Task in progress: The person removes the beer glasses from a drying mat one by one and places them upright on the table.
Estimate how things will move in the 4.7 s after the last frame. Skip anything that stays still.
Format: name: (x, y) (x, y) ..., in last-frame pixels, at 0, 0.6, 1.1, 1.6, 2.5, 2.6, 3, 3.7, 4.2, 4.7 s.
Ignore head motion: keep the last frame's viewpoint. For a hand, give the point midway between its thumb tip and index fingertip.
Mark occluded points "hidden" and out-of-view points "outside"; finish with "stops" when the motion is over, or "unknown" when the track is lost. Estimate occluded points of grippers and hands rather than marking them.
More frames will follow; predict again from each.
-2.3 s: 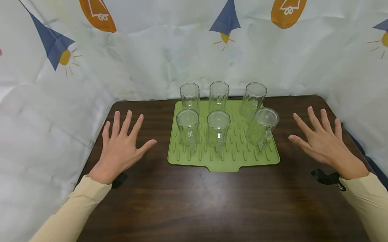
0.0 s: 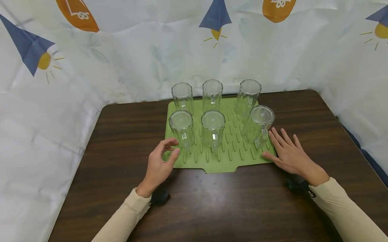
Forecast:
clear glass beer mug: (182, 130) (182, 130) (182, 130) (182, 130) (182, 130) (181, 130) (181, 129) (181, 127) (179, 120) (182, 118)
left hand: (171, 146) (177, 147) (180, 148) (181, 150) (182, 149) (181, 149) (178, 149) (175, 148) (171, 143) (170, 141)

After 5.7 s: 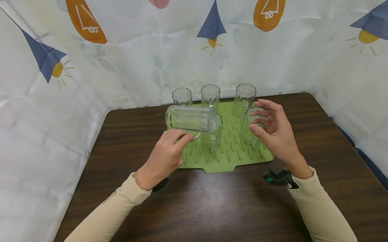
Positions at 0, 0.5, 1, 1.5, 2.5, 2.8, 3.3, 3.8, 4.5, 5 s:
clear glass beer mug: (190, 119) (193, 116) (200, 117) (202, 118) (206, 113) (206, 112) (205, 113) (203, 113) (200, 111) (191, 109)
left hand: (176, 142) (180, 140) (188, 142) (194, 141) (179, 133) (173, 132) (183, 134) (183, 133) (181, 133) (172, 130)
right hand: (251, 114) (229, 122) (220, 122) (216, 123) (222, 119) (223, 118) (221, 120) (219, 120) (217, 116) (228, 109)

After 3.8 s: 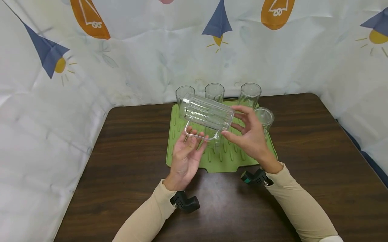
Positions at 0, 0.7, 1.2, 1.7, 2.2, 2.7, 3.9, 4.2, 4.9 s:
clear glass beer mug: (208, 113) (205, 111) (196, 109) (181, 104) (163, 99) (150, 100) (148, 106) (150, 107) (155, 106)
left hand: (188, 133) (185, 133) (176, 130) (162, 124) (147, 120) (137, 120) (140, 120) (143, 119) (149, 117)
right hand: (224, 120) (222, 116) (234, 110) (255, 103) (269, 105) (272, 120) unknown

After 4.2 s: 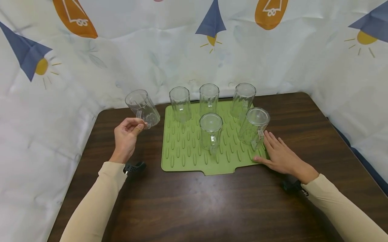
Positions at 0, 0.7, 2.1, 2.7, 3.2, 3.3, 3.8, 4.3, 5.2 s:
left hand: (136, 123) (141, 120) (134, 117) (149, 121) (170, 131) (174, 133) (192, 143) (205, 147) (211, 151)

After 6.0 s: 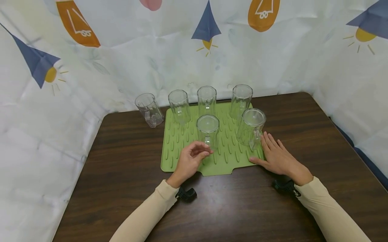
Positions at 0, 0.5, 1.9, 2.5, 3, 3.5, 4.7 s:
clear glass beer mug: (208, 133) (207, 132) (196, 121) (196, 122) (196, 124) (196, 126) (194, 132)
left hand: (203, 152) (198, 151) (181, 142) (178, 144) (177, 146) (180, 148) (183, 157)
right hand: (251, 148) (255, 145) (274, 101) (250, 105) (225, 119) (216, 124) (205, 132)

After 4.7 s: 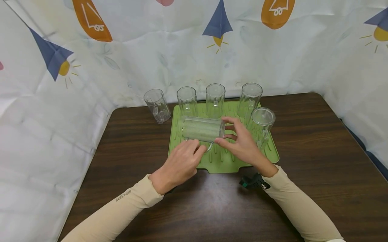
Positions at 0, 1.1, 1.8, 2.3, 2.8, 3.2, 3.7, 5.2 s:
clear glass beer mug: (202, 130) (205, 124) (208, 119) (207, 118) (207, 118) (205, 117) (201, 117) (181, 105)
left hand: (190, 154) (191, 142) (181, 140) (187, 140) (188, 139) (185, 138) (181, 139) (159, 130)
right hand: (213, 130) (218, 125) (223, 121) (222, 122) (222, 122) (221, 121) (222, 116) (275, 102)

